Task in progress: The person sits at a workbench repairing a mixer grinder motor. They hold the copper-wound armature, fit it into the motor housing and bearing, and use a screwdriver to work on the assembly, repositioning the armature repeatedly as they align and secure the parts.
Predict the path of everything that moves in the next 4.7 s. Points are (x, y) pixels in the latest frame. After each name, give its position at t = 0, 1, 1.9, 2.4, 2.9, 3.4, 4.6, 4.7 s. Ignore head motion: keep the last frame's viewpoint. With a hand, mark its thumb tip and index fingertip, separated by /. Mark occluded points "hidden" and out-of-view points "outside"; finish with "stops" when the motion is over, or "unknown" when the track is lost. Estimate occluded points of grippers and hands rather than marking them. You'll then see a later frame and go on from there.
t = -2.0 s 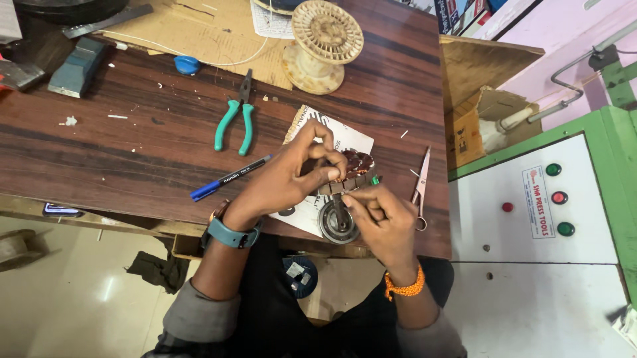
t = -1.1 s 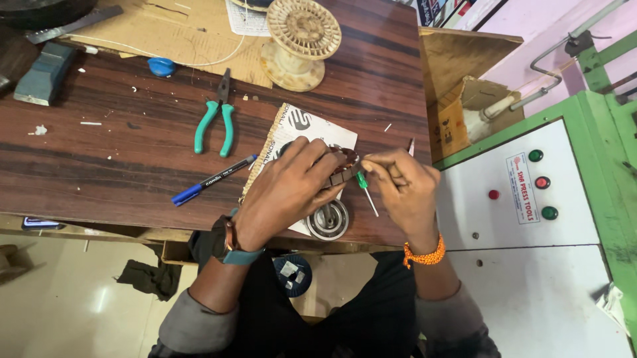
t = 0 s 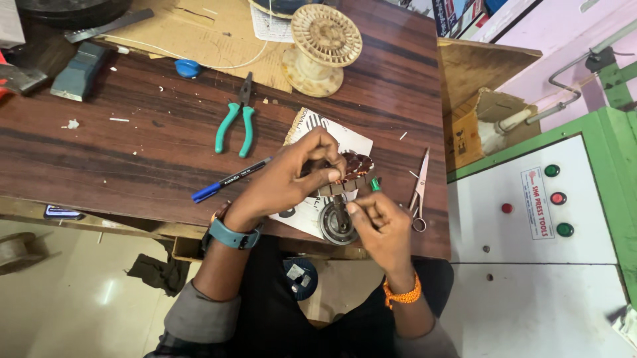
left hand: (344, 180)/(337, 160) (358, 193)/(352, 168) (344, 172)/(329, 144) (342, 174)/(339, 130) (339, 174)/(337, 118) (359, 201)/(357, 162) (347, 171)/(332, 135) (344, 170)/(330, 132)
right hand: (351, 206)/(354, 208) (376, 173)/(380, 168) (356, 171)/(365, 166) (355, 159)/(361, 157) (359, 199)/(364, 190) (369, 212)/(370, 206) (359, 163)/(364, 157) (357, 167)/(363, 161)

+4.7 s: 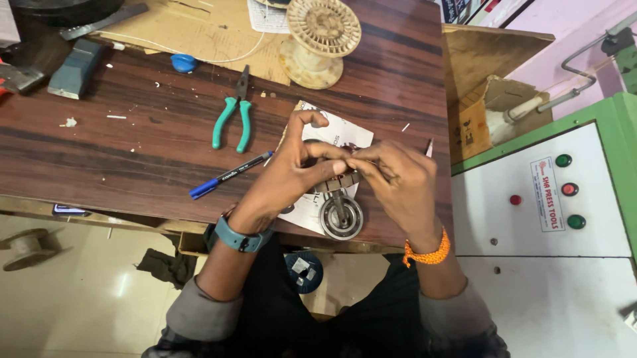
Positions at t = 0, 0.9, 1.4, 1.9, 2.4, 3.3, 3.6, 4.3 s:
left hand: (341, 164)/(326, 125) (360, 195)/(354, 155) (357, 189)/(349, 167) (358, 190)/(348, 160) (343, 165)/(330, 131) (362, 194)/(351, 147) (362, 185)/(358, 158) (347, 166)/(331, 107)
right hand: (354, 161)/(361, 155) (362, 204)/(358, 203) (390, 174)/(389, 168) (366, 155)/(370, 150) (348, 161)/(365, 156) (383, 198)/(381, 191) (397, 176)/(394, 168) (359, 151)/(368, 146)

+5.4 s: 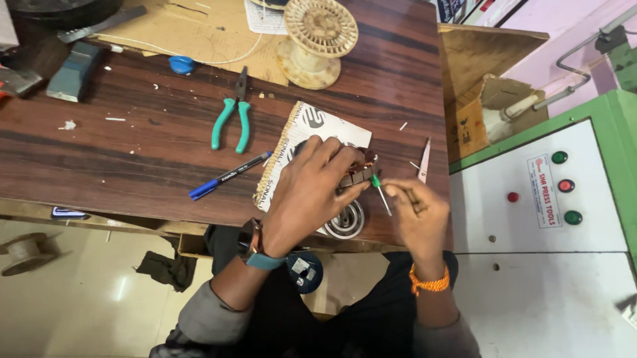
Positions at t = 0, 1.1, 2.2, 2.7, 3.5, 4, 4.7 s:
left hand: (365, 187)/(358, 157) (347, 165)/(334, 117) (348, 172)/(346, 158) (342, 172)/(344, 159) (357, 197)/(353, 170) (359, 191)/(362, 166) (355, 193)/(359, 162)
right hand: (389, 187)/(386, 181) (357, 165)/(367, 158) (355, 214)/(346, 206) (349, 221)/(337, 210) (355, 223)/(342, 218) (387, 190)/(382, 185) (381, 158)/(385, 153)

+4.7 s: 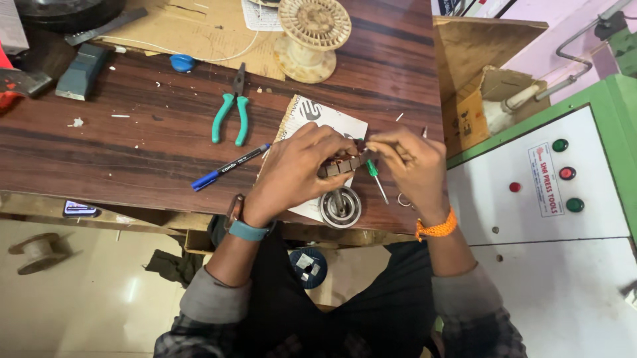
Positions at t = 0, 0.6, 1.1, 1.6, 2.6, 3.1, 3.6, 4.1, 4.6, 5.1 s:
left hand: (348, 178)/(351, 147) (354, 174)/(350, 150) (355, 172)/(345, 141) (335, 153)/(321, 121) (354, 174)/(351, 146) (357, 176)/(345, 138) (338, 153)/(327, 118) (348, 172)/(339, 144) (354, 175)/(347, 151) (360, 175)/(348, 137)
right hand: (375, 144)/(378, 140) (388, 153)/(391, 147) (370, 139)/(374, 134) (351, 167)/(354, 160) (381, 177)/(377, 171) (364, 142)/(369, 136) (353, 153)/(359, 148) (357, 198)/(355, 198) (397, 160)/(395, 156) (365, 124)/(367, 122)

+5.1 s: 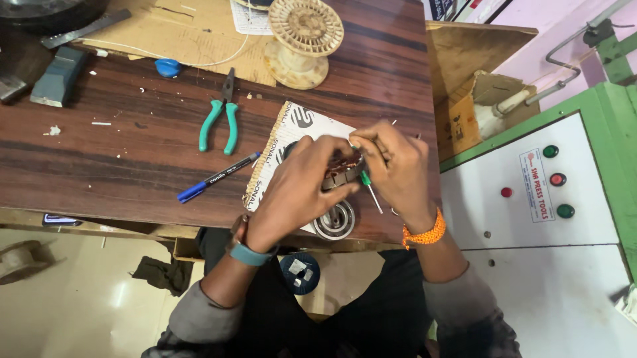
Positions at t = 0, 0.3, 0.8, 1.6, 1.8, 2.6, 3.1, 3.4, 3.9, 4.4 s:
left hand: (352, 190)/(339, 151) (332, 168)/(316, 131) (328, 169)/(318, 137) (353, 185)/(345, 160) (351, 182)/(339, 162) (326, 166)/(314, 127) (321, 171)/(317, 135) (341, 188)/(331, 149) (355, 186)/(345, 161) (353, 182)/(340, 163)
right hand: (357, 137)/(359, 135) (350, 161)/(353, 156) (340, 203)/(343, 204) (385, 185)/(388, 185) (382, 165)/(385, 162) (343, 183)/(351, 179) (335, 208)/(337, 204) (358, 205)/(359, 201) (379, 174)/(381, 171) (378, 168)/(384, 165)

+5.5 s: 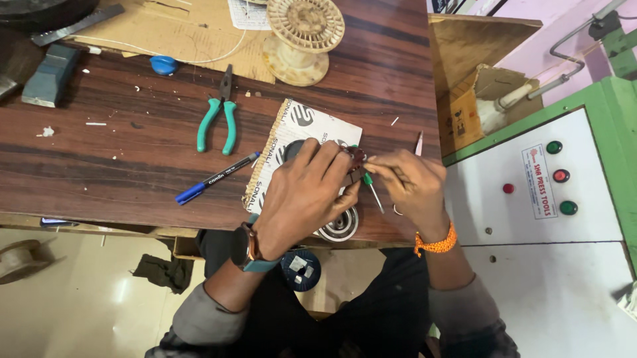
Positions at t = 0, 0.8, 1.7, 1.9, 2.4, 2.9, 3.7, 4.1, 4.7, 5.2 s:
left hand: (354, 184)/(343, 160) (335, 165)/(319, 126) (352, 186)/(345, 162) (350, 186)/(342, 165) (355, 192)/(335, 150) (334, 171)/(322, 141) (353, 190)/(347, 164) (351, 192)/(344, 163) (339, 175)/(329, 139) (335, 177)/(330, 159)
right hand: (370, 164)/(375, 160) (348, 162)/(354, 155) (375, 191)/(375, 185) (378, 177)/(378, 171) (355, 150)/(362, 145) (348, 187)/(352, 182) (385, 183)/(386, 180) (374, 156)/(377, 151) (351, 175)/(358, 169) (346, 201)/(346, 200)

